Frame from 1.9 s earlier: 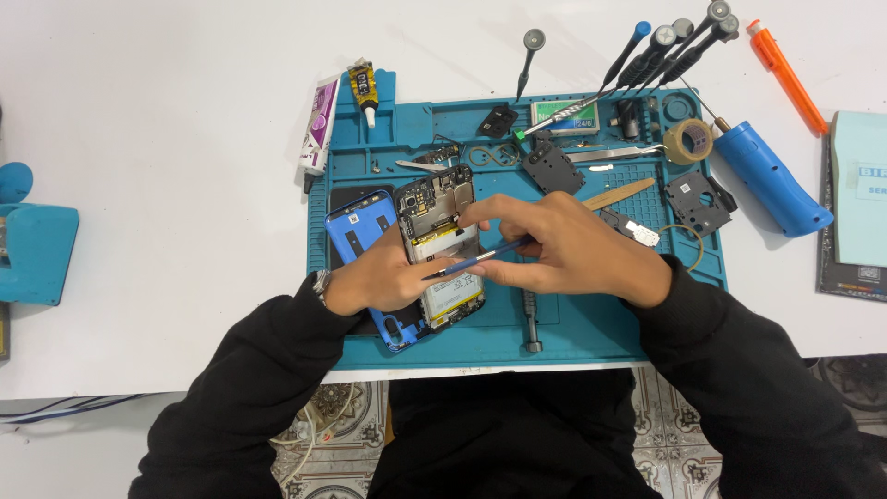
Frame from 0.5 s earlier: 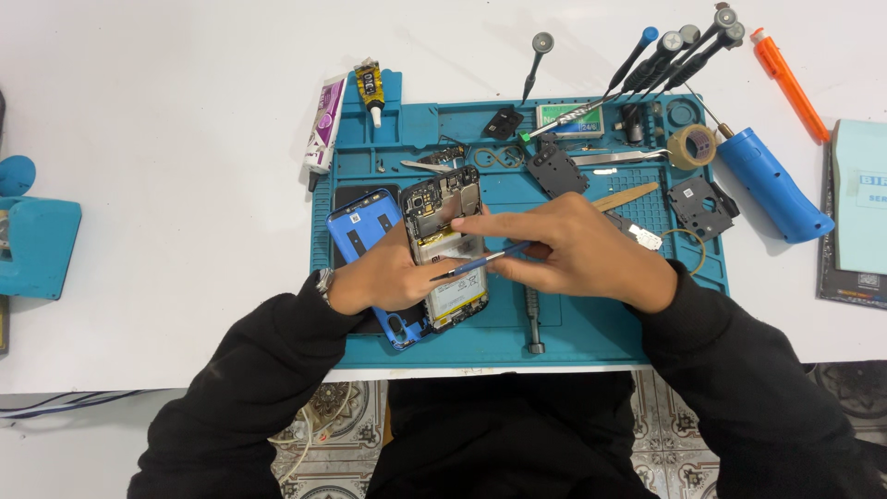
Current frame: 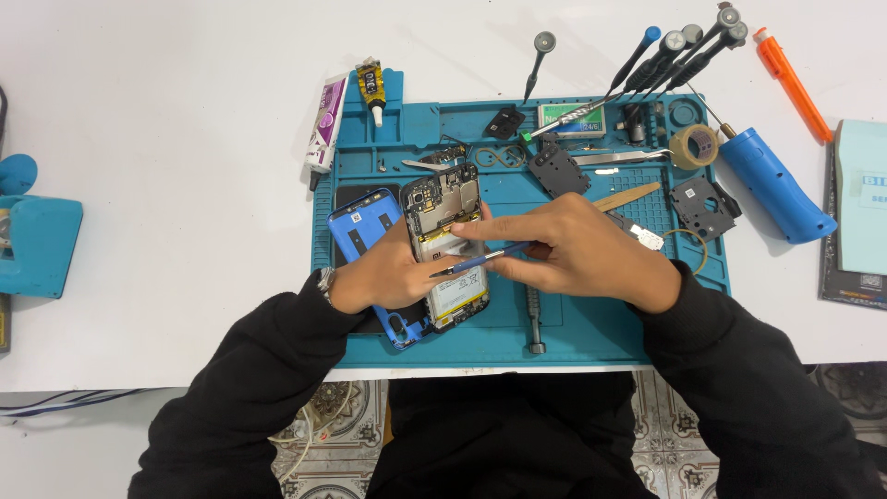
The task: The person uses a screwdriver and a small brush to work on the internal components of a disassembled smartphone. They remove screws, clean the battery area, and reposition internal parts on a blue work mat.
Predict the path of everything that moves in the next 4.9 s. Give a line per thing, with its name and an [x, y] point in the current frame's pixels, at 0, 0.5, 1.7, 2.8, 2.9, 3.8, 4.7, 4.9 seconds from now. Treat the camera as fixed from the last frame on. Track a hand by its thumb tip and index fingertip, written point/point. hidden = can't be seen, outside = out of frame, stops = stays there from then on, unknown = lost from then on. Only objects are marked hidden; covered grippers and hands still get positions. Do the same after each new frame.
blue-handled precision knife: [492, 256] [506, 234] [491, 258] [491, 257] [487, 259] [484, 266] [495, 257] [495, 255]
left hand: [462, 271]/[477, 236] [466, 267]/[484, 213] [466, 267]/[483, 236] [474, 288]/[488, 222] [477, 286]/[490, 222] [478, 283]/[491, 221] stops
right hand: [494, 270]/[455, 231] [510, 239]/[490, 219] [499, 264]/[466, 233] [496, 269]/[458, 230] [495, 270]/[456, 231] [497, 271]/[463, 230] [498, 262]/[469, 221] [497, 264]/[467, 220]

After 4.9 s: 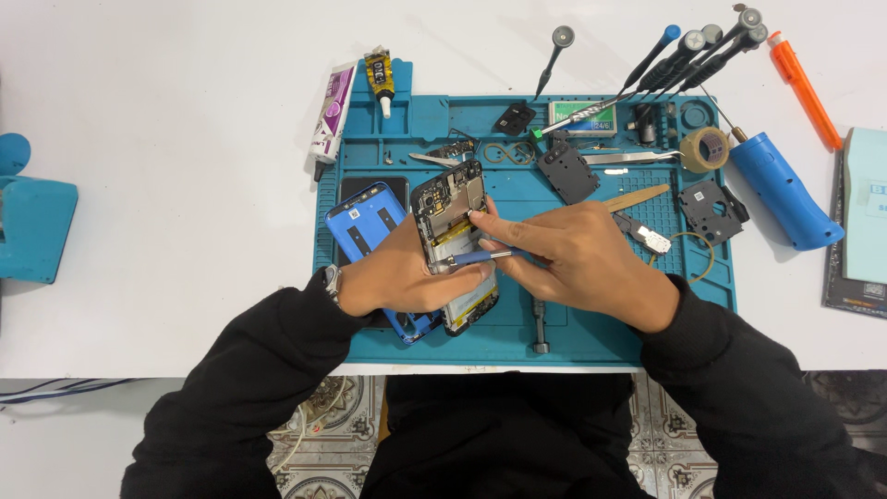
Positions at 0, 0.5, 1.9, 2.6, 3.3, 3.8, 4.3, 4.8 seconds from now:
opened smartphone with exposed battery: [456, 245] [459, 245] [456, 237] [450, 234] [459, 236] [434, 214] [398, 191] [402, 195]
blue-handled precision knife: [498, 252] [497, 252] [494, 257] [488, 250] [485, 261] [552, 210] [496, 261] [494, 269]
left hand: [477, 275]/[493, 220] [479, 273]/[497, 223] [484, 270]/[492, 207] [469, 259]/[484, 201] [469, 260]/[489, 213] [455, 230]/[471, 180] [402, 182]/[426, 143] [408, 187]/[429, 144]
right hand: [499, 261]/[471, 217] [501, 260]/[478, 213] [496, 256]/[473, 208] [496, 254]/[466, 195] [490, 254]/[459, 206] [541, 200]/[525, 187] [486, 266]/[478, 228] [494, 260]/[477, 233]

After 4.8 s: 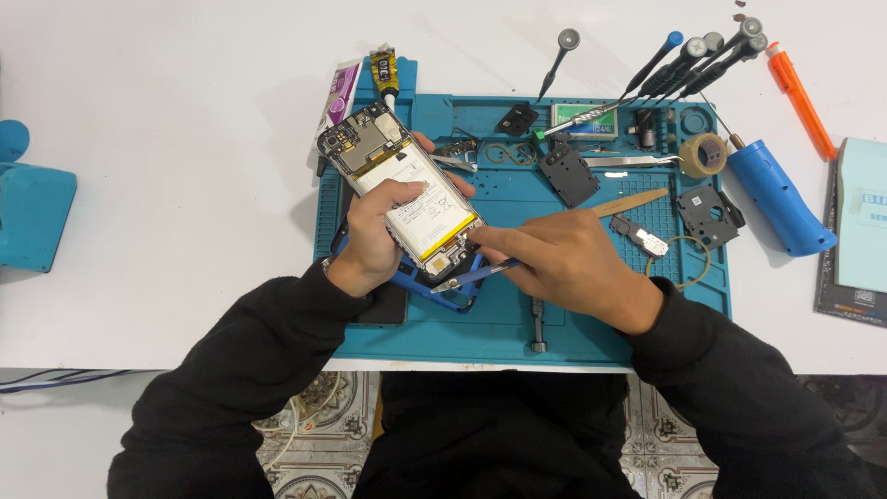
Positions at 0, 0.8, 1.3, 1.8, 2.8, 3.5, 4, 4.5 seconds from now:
opened smartphone with exposed battery: [402, 193] [402, 194] [403, 191] [408, 194] [406, 192] [425, 226] [439, 248] [440, 237]
blue-handled precision knife: [492, 269] [470, 286] [476, 279] [477, 281] [484, 276] [488, 266] [481, 288] [530, 171]
left hand: [408, 185]/[430, 143] [409, 186]/[433, 148] [409, 185]/[433, 146] [410, 185]/[439, 147] [409, 181]/[433, 142] [447, 243]/[463, 187] [458, 269]/[482, 231] [460, 250]/[485, 199]
right hand: [492, 260]/[477, 233] [498, 260]/[473, 237] [499, 260]/[476, 231] [517, 259]/[474, 223] [504, 253]/[476, 224] [488, 309]/[465, 208] [471, 333]/[459, 218] [547, 185]/[551, 160]

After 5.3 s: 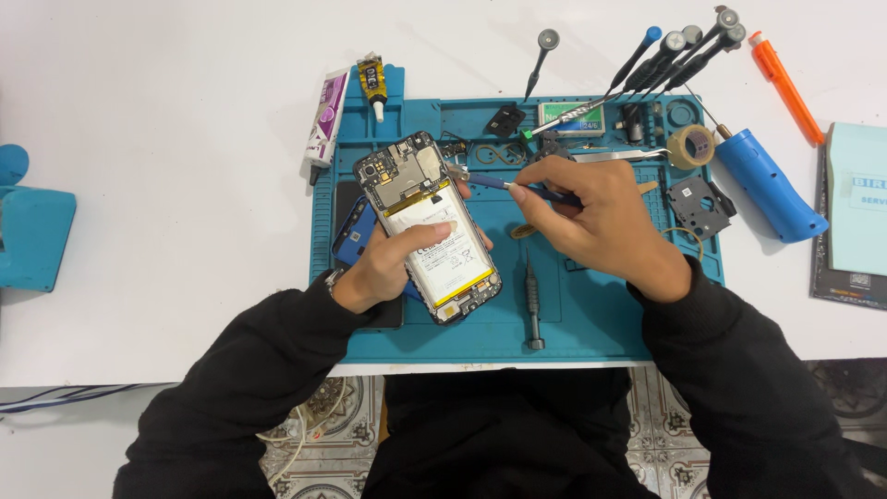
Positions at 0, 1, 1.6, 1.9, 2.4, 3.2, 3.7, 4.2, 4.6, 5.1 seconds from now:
opened smartphone with exposed battery: [428, 229] [433, 238] [432, 237] [432, 236] [431, 237] [439, 242] [454, 262] [441, 244] [436, 238] [448, 260]
blue-handled precision knife: [509, 186] [526, 190] [523, 186] [519, 184] [518, 187] [521, 180] [513, 211] [536, 177] [565, 207] [540, 208]
small wooden brush: [589, 207] [589, 207] [589, 207] [589, 207] [589, 207] [589, 207] [589, 207] [589, 207] [574, 211] [547, 219]
left hand: [442, 230]/[468, 193] [445, 230]/[473, 202] [437, 227]/[471, 198] [439, 224]/[473, 197] [434, 230]/[473, 200] [456, 240]/[480, 201] [477, 271]/[494, 247] [457, 244]/[482, 204] [451, 239]/[479, 202] [475, 273]/[496, 243]
right hand: [518, 195]/[523, 189] [521, 203]/[527, 187] [520, 197]/[519, 188] [516, 194]/[516, 183] [512, 198]/[515, 193] [516, 193]/[519, 184] [491, 229]/[496, 213] [521, 188]/[529, 185] [551, 225]/[547, 204] [518, 226]/[515, 218]

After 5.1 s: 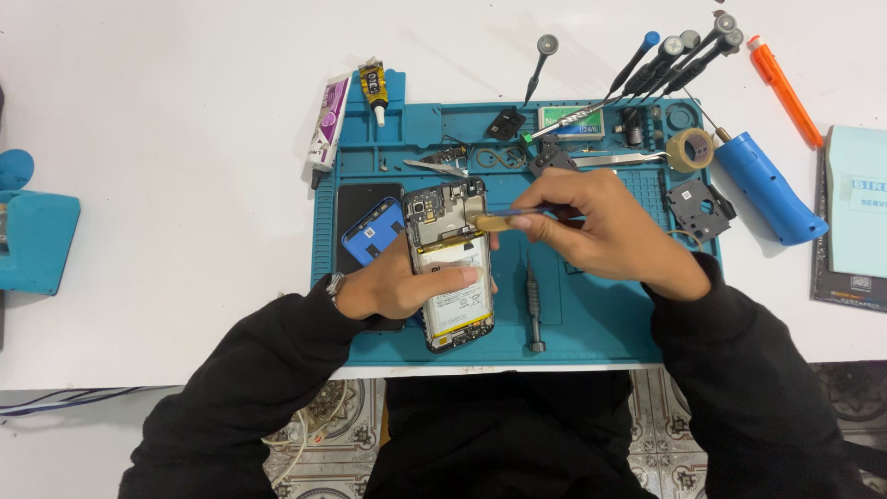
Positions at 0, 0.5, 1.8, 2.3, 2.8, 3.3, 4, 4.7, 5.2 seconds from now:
opened smartphone with exposed battery: [449, 263] [446, 261] [461, 276] stops
blue-handled precision knife: [541, 211] [547, 202] [514, 224] [524, 217] [524, 216] [522, 218] [522, 215] [514, 233] [515, 230]
small wooden brush: [547, 222] [552, 213] [528, 229] [526, 231] [527, 230] [525, 233] [525, 230] [519, 238] [516, 243]
left hand: [476, 276]/[496, 247] [471, 271]/[495, 243] [478, 278]/[497, 260] [480, 273]/[499, 258] [480, 274]/[501, 252] [479, 273]/[500, 252] [480, 273]/[499, 259] [479, 277]/[495, 261] [480, 277]/[491, 267]
right hand: [518, 229]/[516, 221] [521, 220]/[516, 212] [503, 234]/[497, 222] [500, 232]/[497, 220] [503, 231]/[498, 219] [499, 232]/[496, 222] [497, 229]/[499, 215] [495, 244]/[488, 227] [495, 247]/[490, 232]

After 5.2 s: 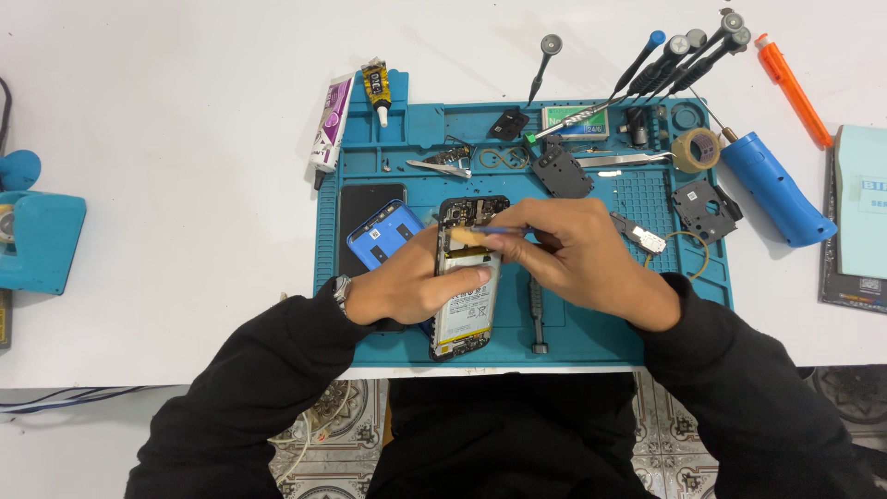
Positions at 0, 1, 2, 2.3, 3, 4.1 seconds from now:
opened smartphone with exposed battery: [467, 277] [458, 254] [457, 257] [456, 258] [447, 242] [465, 263]
blue-handled precision knife: [518, 230] [546, 212] [522, 222] [522, 227] [525, 252] [497, 292]
small wooden brush: [520, 244] [563, 226] stops
left hand: [483, 277]/[494, 267] [475, 284]/[483, 194] [469, 285]/[484, 208] [468, 286]/[487, 210] [456, 234]/[471, 187] [449, 261]/[437, 186]
right hand: [498, 247]/[493, 233] [515, 225]/[504, 212] [492, 228]/[487, 220] [491, 229]/[487, 217] [474, 291]/[463, 200] [489, 311]/[483, 174]

